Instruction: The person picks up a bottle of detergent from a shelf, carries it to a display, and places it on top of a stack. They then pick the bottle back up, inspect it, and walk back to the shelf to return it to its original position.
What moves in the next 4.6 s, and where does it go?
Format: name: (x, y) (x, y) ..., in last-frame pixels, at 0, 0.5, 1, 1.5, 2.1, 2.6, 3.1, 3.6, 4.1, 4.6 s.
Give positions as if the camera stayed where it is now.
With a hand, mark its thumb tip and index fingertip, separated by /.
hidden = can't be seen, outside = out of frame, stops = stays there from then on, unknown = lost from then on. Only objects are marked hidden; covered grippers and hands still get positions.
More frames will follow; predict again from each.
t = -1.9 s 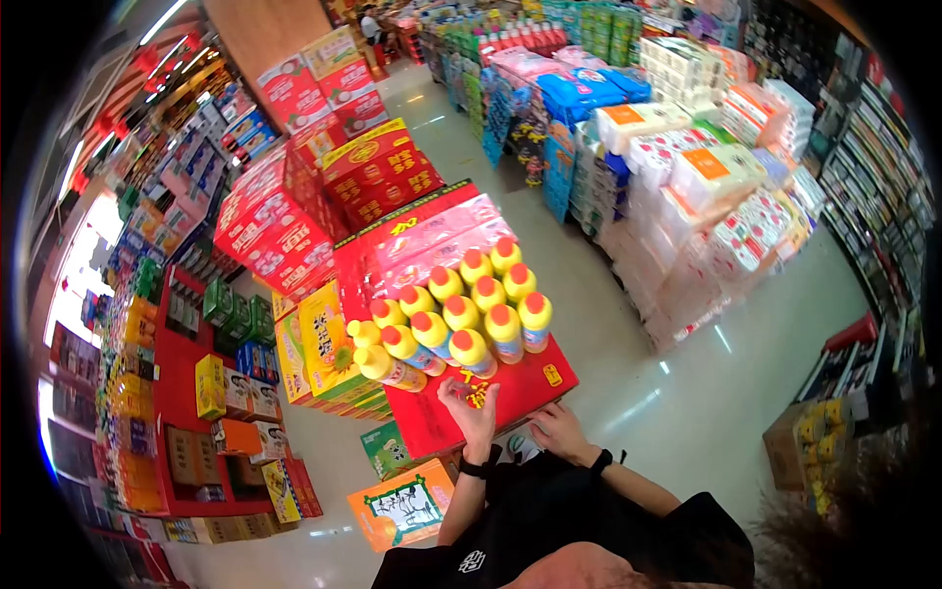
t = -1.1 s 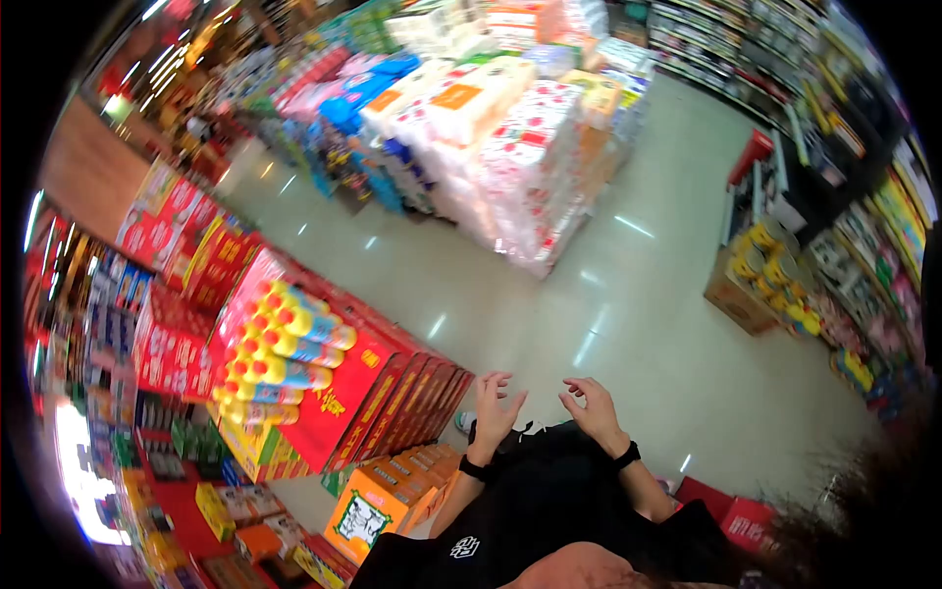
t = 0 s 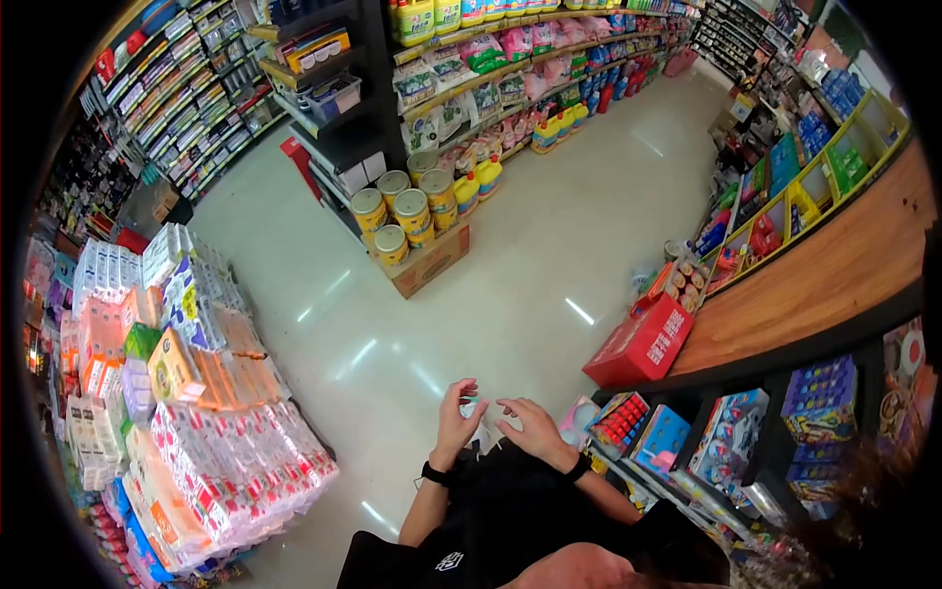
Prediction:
left hand: (487, 401)/(473, 381) (511, 328)/(505, 314) (566, 229)/(562, 219) (587, 179)/(584, 171) (576, 109)/(575, 105) (576, 91)/(575, 88) (598, 77)/(597, 74) (604, 68)/(602, 66) (610, 52)/(609, 51) (619, 52)/(619, 51)
right hand: (498, 424)/(498, 402) (515, 356)/(516, 339) (586, 224)/(592, 214) (594, 178)/(600, 168) (583, 118)/(593, 110) (578, 97)/(588, 94) (603, 85)/(611, 82) (605, 72)/(611, 69) (610, 58)/(616, 57) (628, 46)/(633, 45)

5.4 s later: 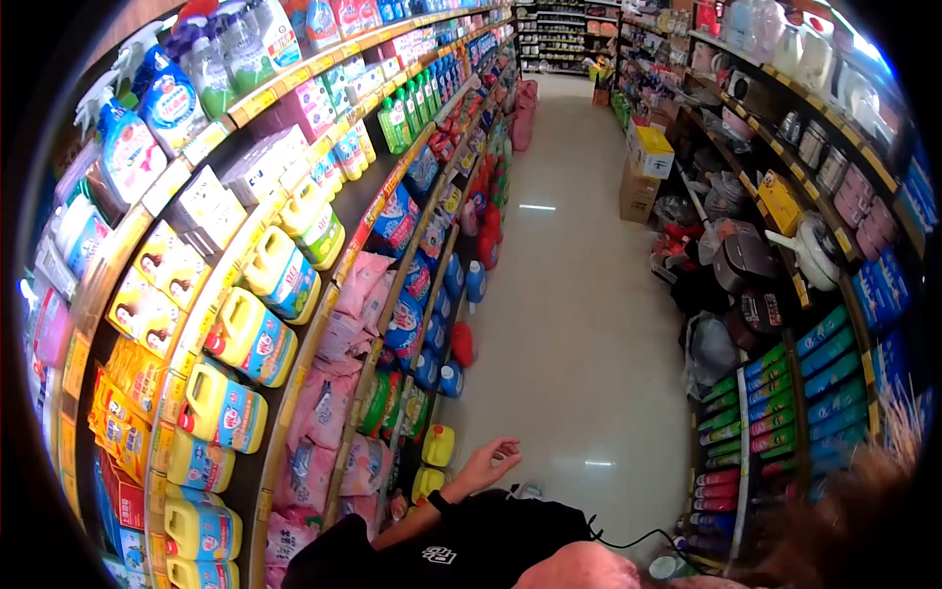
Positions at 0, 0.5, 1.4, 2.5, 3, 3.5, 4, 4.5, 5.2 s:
yellow detergent bottle with red cap and blue label: hidden hidden hidden hidden hidden hidden hidden (381, 149) (462, 167)
left hand: (518, 459)/(517, 442) (493, 378)/(490, 368) (493, 259)/(490, 255) (505, 203)/(499, 202) (432, 170)/(423, 170) (363, 152)/(351, 158) (355, 160)/(346, 162) (382, 150)/(368, 145) (468, 163)/(452, 171)
right hand: (575, 490)/(578, 463) (539, 362)/(534, 338) (532, 209)/(527, 197) (558, 120)/(547, 113) (477, 136)/(466, 132) (390, 142)/(381, 139) (369, 157)/(359, 156) (380, 153)/(366, 147) (464, 183)/(459, 191)

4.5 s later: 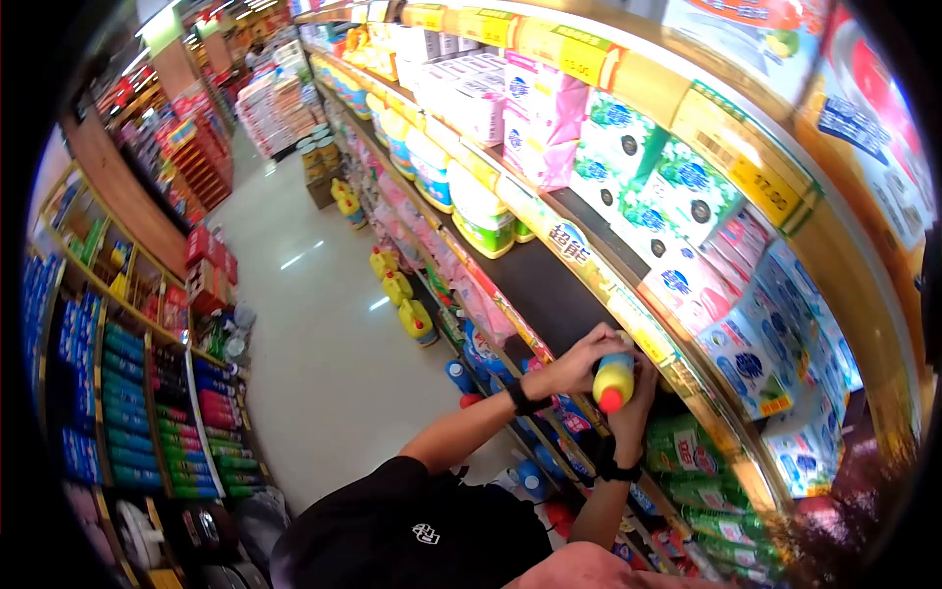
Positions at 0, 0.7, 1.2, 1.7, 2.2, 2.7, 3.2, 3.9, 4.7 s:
yellow detergent bottle with red cap and blue label: (614, 378) (427, 453) (310, 396) (297, 394) (271, 321) (267, 270) (272, 243) (238, 209) (233, 180)
left hand: (616, 382)/(632, 352) (428, 471)/(428, 431) (321, 422)/(314, 383) (297, 403)/(285, 376) (277, 325)/(268, 304) (275, 270)/(267, 252) (271, 243)/(267, 228) (242, 204)/(236, 198) (236, 175)/(235, 170)
right hand: (612, 375)/(636, 350) (436, 453)/(418, 426) (309, 423)/(301, 386) (307, 413)/(292, 388) (271, 332)/(264, 314) (271, 278)/(269, 261) (274, 262)/(278, 255) (241, 217)/(241, 211) (235, 186)/(234, 183)

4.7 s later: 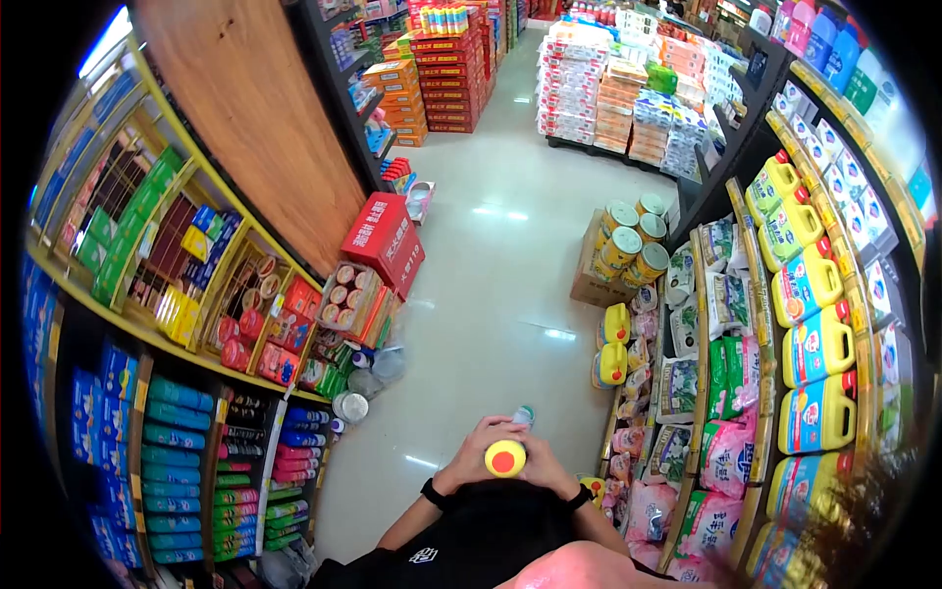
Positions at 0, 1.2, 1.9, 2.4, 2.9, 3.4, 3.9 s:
yellow detergent bottle with red cap and blue label: (506, 456) (522, 219) (514, 167) (522, 121) (524, 104) (513, 74) (493, 61)
left hand: (519, 471)/(524, 439) (536, 225)/(533, 200) (523, 168)/(523, 151) (532, 122)/(531, 110) (530, 104)/(531, 94) (514, 69)/(515, 66) (496, 58)/(493, 53)
right hand: (500, 469)/(502, 438) (516, 234)/(520, 214) (509, 181)/(513, 170) (519, 129)/(521, 121) (520, 115)/(522, 104) (508, 85)/(512, 82) (490, 68)/(494, 67)

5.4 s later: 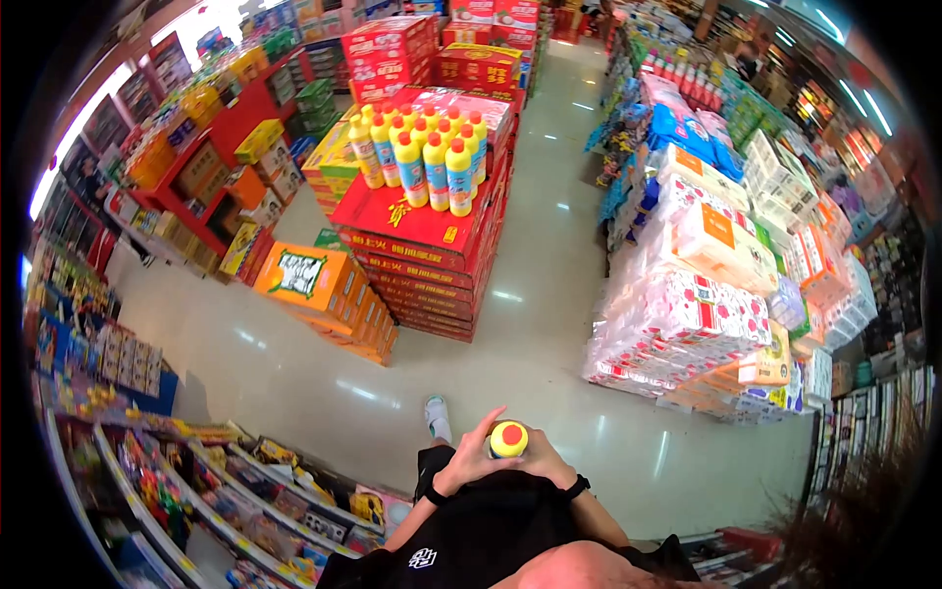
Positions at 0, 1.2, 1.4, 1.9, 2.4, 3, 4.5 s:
yellow detergent bottle with red cap and blue label: (508, 440) (389, 287) (389, 252) (386, 206) (388, 182) (404, 182) (404, 182)
left hand: (521, 463)/(504, 406) (397, 295)/(394, 261) (395, 262)/(391, 225) (396, 207)/(391, 187) (397, 188)/(389, 174) (390, 202)/(389, 183) (444, 314)/(444, 310)
right hand: (497, 460)/(497, 429) (383, 309)/(390, 288) (386, 276)/(393, 255) (388, 219)/(400, 194) (386, 216)/(400, 204) (394, 231)/(396, 209) (456, 378)/(468, 372)

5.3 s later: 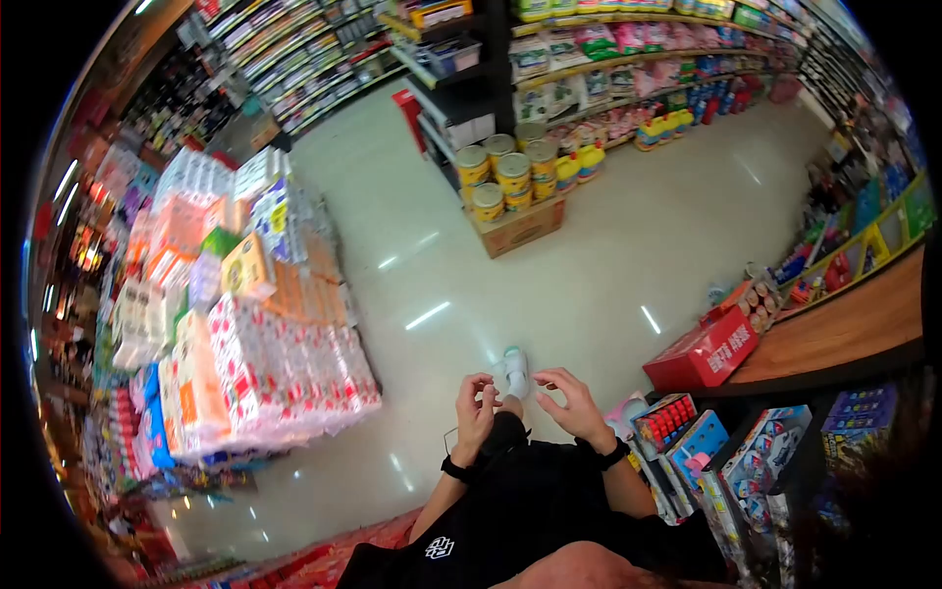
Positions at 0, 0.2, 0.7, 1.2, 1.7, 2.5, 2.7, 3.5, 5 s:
left hand: (491, 384)/(492, 379) (525, 317)/(526, 312) (571, 206)/(573, 205) (665, 152)/(665, 154) (709, 134)/(708, 136) (748, 107)/(746, 108) (752, 104)/(750, 105) (768, 87)/(767, 90) (730, 6)/(728, 9)
right hand: (537, 396)/(534, 374) (565, 329)/(565, 308) (592, 218)/(594, 203) (684, 163)/(686, 157) (724, 139)/(727, 134) (759, 108)/(760, 107) (762, 112)/(762, 111) (790, 102)/(791, 102) (735, 14)/(734, 12)

